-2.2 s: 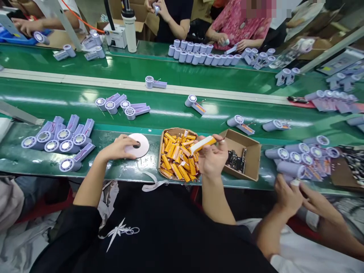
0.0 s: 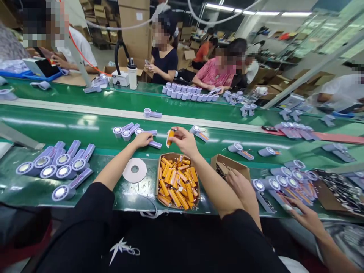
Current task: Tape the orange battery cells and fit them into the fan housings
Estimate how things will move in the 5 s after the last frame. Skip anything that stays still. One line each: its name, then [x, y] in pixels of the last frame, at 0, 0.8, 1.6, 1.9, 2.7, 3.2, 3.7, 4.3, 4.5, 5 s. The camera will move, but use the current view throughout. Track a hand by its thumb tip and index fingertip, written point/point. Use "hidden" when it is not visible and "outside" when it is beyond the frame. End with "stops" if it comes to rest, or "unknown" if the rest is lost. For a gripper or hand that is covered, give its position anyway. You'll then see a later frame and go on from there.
white tape roll: [135, 170] [135, 170] [135, 170] [135, 176] [128, 161] [132, 167] [144, 169] [145, 169] [146, 169] [150, 169]
orange battery cell: [170, 137] [162, 142] [189, 149] [200, 151] stops
orange battery cell: hidden hidden hidden hidden hidden hidden [171, 155] [163, 165] [164, 167] [167, 164]
purple fan housing: [151, 143] [157, 144] [160, 141] [193, 148] stops
left hand: [152, 141]/[152, 142] [157, 141]/[157, 142] [160, 141]/[162, 140] [147, 164]/[150, 157] [125, 175]/[130, 163] [129, 177]/[134, 169] [136, 180]/[145, 171] [136, 179]/[149, 173] [138, 178]/[150, 173] [142, 176]/[153, 172]
right hand: [167, 140]/[170, 131] [161, 147]/[161, 144] [161, 148]/[160, 148] [168, 148]/[168, 147] [161, 169]/[157, 164] [156, 192]/[155, 191] [163, 159]/[165, 157] [160, 167]/[157, 163] [162, 171]/[160, 159] [165, 168]/[162, 162]

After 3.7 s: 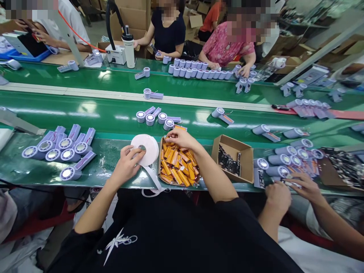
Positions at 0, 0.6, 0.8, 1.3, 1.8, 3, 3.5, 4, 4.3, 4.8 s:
white tape roll: [144, 149] [146, 149] [147, 149] [150, 149] [158, 161] [124, 154] stops
orange battery cell: [172, 136] [164, 145] [166, 146] [169, 144] [182, 139] [216, 160] [158, 120] [151, 124] [156, 125] [171, 127]
purple fan housing: [144, 114] [144, 114] [144, 114] [144, 114] [144, 114] [144, 121] [145, 124] [147, 125] [148, 127] [165, 123]
left hand: [137, 161]/[146, 152] [138, 159]/[150, 154] [140, 159]/[151, 153] [144, 156]/[154, 152] [163, 181]/[169, 171] [147, 127]/[145, 123] [147, 119]/[147, 122] [150, 120]/[150, 123] [153, 121]/[152, 123] [124, 167]/[125, 155]
right hand: [165, 140]/[167, 139] [162, 147]/[158, 143] [163, 151]/[161, 140] [166, 148]/[164, 142] [184, 136]/[190, 130] [215, 158]/[216, 151] [157, 122]/[156, 114] [152, 129]/[150, 123] [150, 132]/[151, 129] [172, 157]/[168, 155]

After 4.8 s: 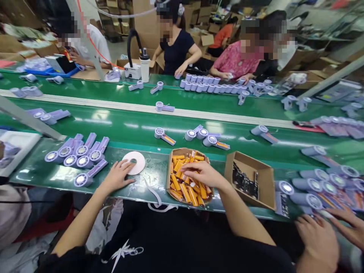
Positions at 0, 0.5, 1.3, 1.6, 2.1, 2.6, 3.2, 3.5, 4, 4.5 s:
white tape roll: [133, 162] [139, 147] [144, 155] [149, 159] [157, 164] [160, 163] [164, 165] [142, 163] [160, 164] [160, 164]
orange battery cell: hidden hidden hidden hidden [199, 168] [196, 169] [215, 169] [297, 162] [318, 193] [296, 197]
purple fan housing: [193, 133] [193, 133] [193, 133] [193, 133] [193, 133] [193, 133] [193, 133] [193, 133] [193, 133] [239, 128]
left hand: [134, 175]/[136, 164] [140, 162]/[141, 153] [147, 169]/[144, 157] [146, 170]/[150, 162] [147, 174]/[159, 169] [150, 172]/[164, 167] [170, 181]/[172, 168] [147, 179]/[147, 170] [196, 142]/[195, 136] [206, 135]/[208, 130]
right hand: [184, 171]/[180, 169] [155, 209]/[157, 213] [180, 165]/[173, 163] [183, 168]/[176, 166] [181, 168]/[181, 157] [178, 166]/[174, 162] [190, 161]/[196, 156] [285, 163]/[291, 153] [276, 194]/[281, 194] [269, 203]/[276, 197]

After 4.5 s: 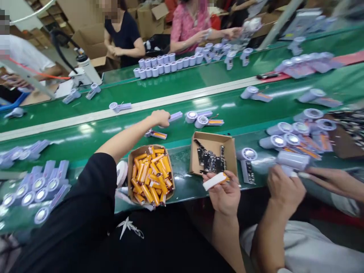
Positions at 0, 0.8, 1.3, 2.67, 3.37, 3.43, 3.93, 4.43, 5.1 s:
white tape roll: [122, 174] [122, 174] [122, 174] [110, 171] [93, 174] [87, 176] [38, 196] [58, 194] [57, 203]
orange battery cell: [216, 180] outside [50, 173] [60, 177] stops
purple fan housing: [172, 118] [114, 144] [112, 146] [78, 165] stops
purple fan housing: [196, 116] [196, 116] [196, 116] [202, 120] [123, 166] [123, 166] [115, 176] stops
left hand: [163, 128]/[166, 121] [111, 143]/[113, 143] [116, 140]/[118, 139] [105, 176]/[109, 165] [80, 187]/[82, 177] [73, 190]/[75, 179] [35, 212]/[40, 196] [61, 207]/[68, 192] [32, 217]/[50, 200]
right hand: [213, 185]/[223, 174] [115, 146]/[112, 139] [120, 147]/[119, 142] [193, 116]/[197, 117] [125, 171]/[119, 167] [126, 173]/[120, 170] [83, 220]/[91, 214] [89, 221]/[88, 226] [136, 165]/[138, 161]

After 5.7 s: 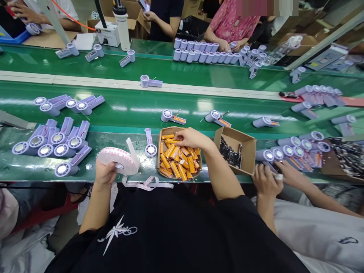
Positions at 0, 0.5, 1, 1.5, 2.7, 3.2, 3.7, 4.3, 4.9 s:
white tape roll: [118, 161] [133, 160] [137, 164] [144, 175] [115, 163] [115, 163] [115, 163] [115, 163] [116, 157]
orange battery cell: [173, 141] [168, 145] [158, 156] [201, 131] [214, 154] [202, 139] [157, 112] [164, 119] [164, 119]
purple fan housing: [150, 146] [150, 146] [150, 146] [150, 146] [147, 139] [149, 114] [151, 113] [183, 114] [183, 114]
left hand: [114, 163]/[110, 151] [132, 161]/[124, 152] [139, 166]/[131, 157] [140, 166]/[135, 158] [140, 147]/[145, 141] [147, 118]/[147, 117] [154, 109]/[152, 110] [149, 121]/[149, 114] [103, 169]/[117, 161]
right hand: [175, 144]/[174, 142] [167, 151]/[162, 140] [155, 163]/[151, 154] [195, 137]/[199, 128] [210, 156]/[223, 151] [200, 143]/[209, 132] [156, 117]/[153, 109] [163, 124]/[161, 117] [185, 146]/[180, 145]

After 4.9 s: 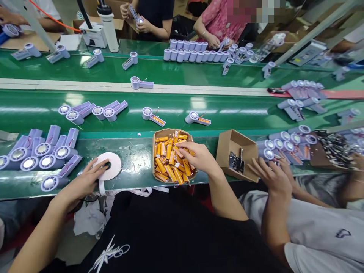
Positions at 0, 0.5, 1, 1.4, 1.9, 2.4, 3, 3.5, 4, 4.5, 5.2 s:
white tape roll: [107, 165] [120, 152] [124, 145] [138, 152] [143, 155] [144, 152] [155, 176] [121, 163] stops
orange battery cell: hidden hidden [166, 154] [169, 138] [165, 140] [165, 149] [200, 127] [203, 144] [207, 149] [158, 114] hidden
purple fan housing: [114, 111] [114, 111] [114, 111] [114, 111] [114, 111] [114, 111] [114, 111] [114, 111] [142, 122] [148, 120] [146, 122]
left hand: [96, 178]/[110, 169] [128, 169]/[124, 156] [133, 160]/[130, 150] [135, 163]/[141, 156] [136, 163]/[147, 158] [134, 162]/[148, 156] [152, 182]/[153, 169] [140, 131]/[137, 124] [147, 123]/[148, 123] [152, 114]/[153, 115] [147, 126]/[150, 119]
right hand: [179, 150]/[174, 149] [135, 206]/[136, 208] [165, 159]/[160, 154] [181, 138]/[172, 132] [171, 142]/[162, 138] [164, 150]/[159, 139] [202, 129]/[199, 119] [201, 147]/[209, 139] [202, 150]/[209, 141] [159, 118]/[155, 112] [157, 121]/[157, 120]

